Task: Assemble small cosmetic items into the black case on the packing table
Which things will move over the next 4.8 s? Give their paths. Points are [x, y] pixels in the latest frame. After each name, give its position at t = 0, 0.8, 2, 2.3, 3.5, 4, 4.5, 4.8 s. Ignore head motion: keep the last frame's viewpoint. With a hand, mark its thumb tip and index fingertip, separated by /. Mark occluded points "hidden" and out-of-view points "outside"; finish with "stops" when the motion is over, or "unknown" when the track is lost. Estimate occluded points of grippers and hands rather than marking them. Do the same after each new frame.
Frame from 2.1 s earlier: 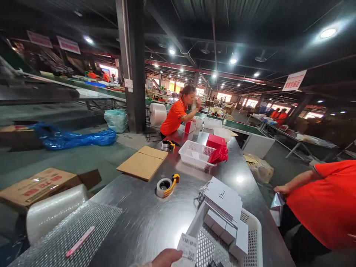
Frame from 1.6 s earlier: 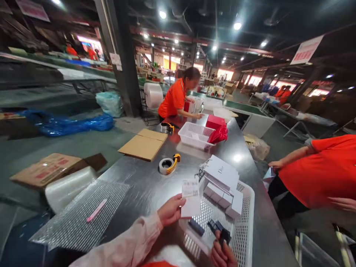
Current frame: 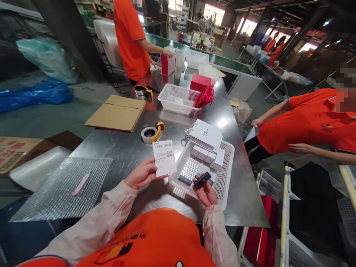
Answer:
slim dark lipstick box: [202, 179] [204, 181] [203, 179] [201, 180] [199, 179] [199, 179] [200, 180] [195, 177]
right hand: [207, 179]/[203, 175] [208, 180]/[205, 176] [206, 177]/[203, 174] [206, 177]/[203, 179] [209, 175]/[204, 178] [204, 178]/[204, 179] [200, 178]/[202, 174] [195, 183]/[197, 174]

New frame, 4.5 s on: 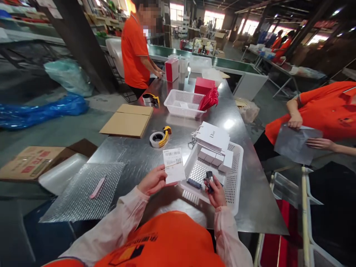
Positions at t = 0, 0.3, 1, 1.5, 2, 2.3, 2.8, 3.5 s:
slim dark lipstick box: [209, 183] [203, 180] stops
right hand: [209, 180]/[211, 177] [203, 186]/[205, 177] stops

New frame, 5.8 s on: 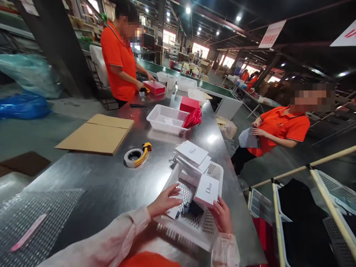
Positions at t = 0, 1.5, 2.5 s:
small white gift box with black lining: [206, 194] [154, 244] [157, 216]
white Dior box lid: [208, 188] [163, 228] [166, 204]
left hand: [181, 202]/[180, 185] [156, 259]/[156, 203] [145, 228]/[164, 194]
right hand: [213, 202]/[214, 195] [156, 250]/[163, 209] [170, 234]/[184, 196]

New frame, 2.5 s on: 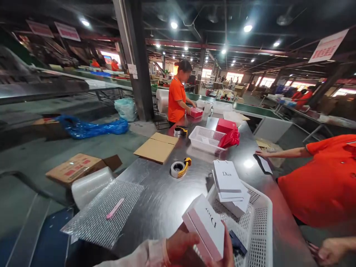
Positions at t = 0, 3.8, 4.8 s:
white perforated basket of cosmetics: [245, 222] [264, 211] [262, 182]
small white gift box with black lining: [200, 231] hidden [297, 161]
white Dior box lid: [209, 222] hidden [295, 156]
left hand: [195, 235]/[207, 210] [274, 234]/[274, 240] [267, 198]/[267, 201]

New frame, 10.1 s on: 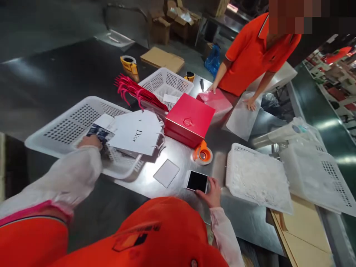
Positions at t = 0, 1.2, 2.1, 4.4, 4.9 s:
slim dark lipstick box: hidden [163, 176] [163, 176] [163, 176] [174, 172]
small white gift box with black lining: [197, 182] [205, 186] [207, 196] [215, 197] [215, 197]
black foam insert: [197, 181] [197, 181] [200, 187] [198, 191] [215, 192]
right hand: [197, 189]/[206, 176] [202, 196]/[208, 172] [208, 206]/[209, 171] [195, 201]/[196, 179] [218, 197]/[217, 192]

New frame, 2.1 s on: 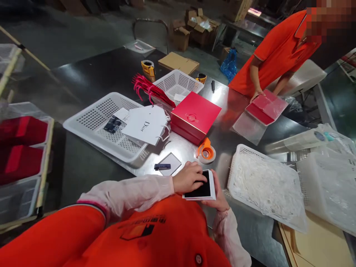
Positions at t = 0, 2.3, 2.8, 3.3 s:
slim dark lipstick box: [162, 167] [162, 167] [174, 164] [198, 185]
black foam insert: [200, 185] [199, 190] [217, 196] [216, 198]
left hand: [203, 184]/[205, 182] [194, 186]/[202, 183] [168, 167]/[168, 166] [193, 186]/[193, 184]
right hand: [203, 201]/[209, 169] [191, 196]/[196, 176] [217, 198]/[217, 193] [217, 196]/[216, 193]

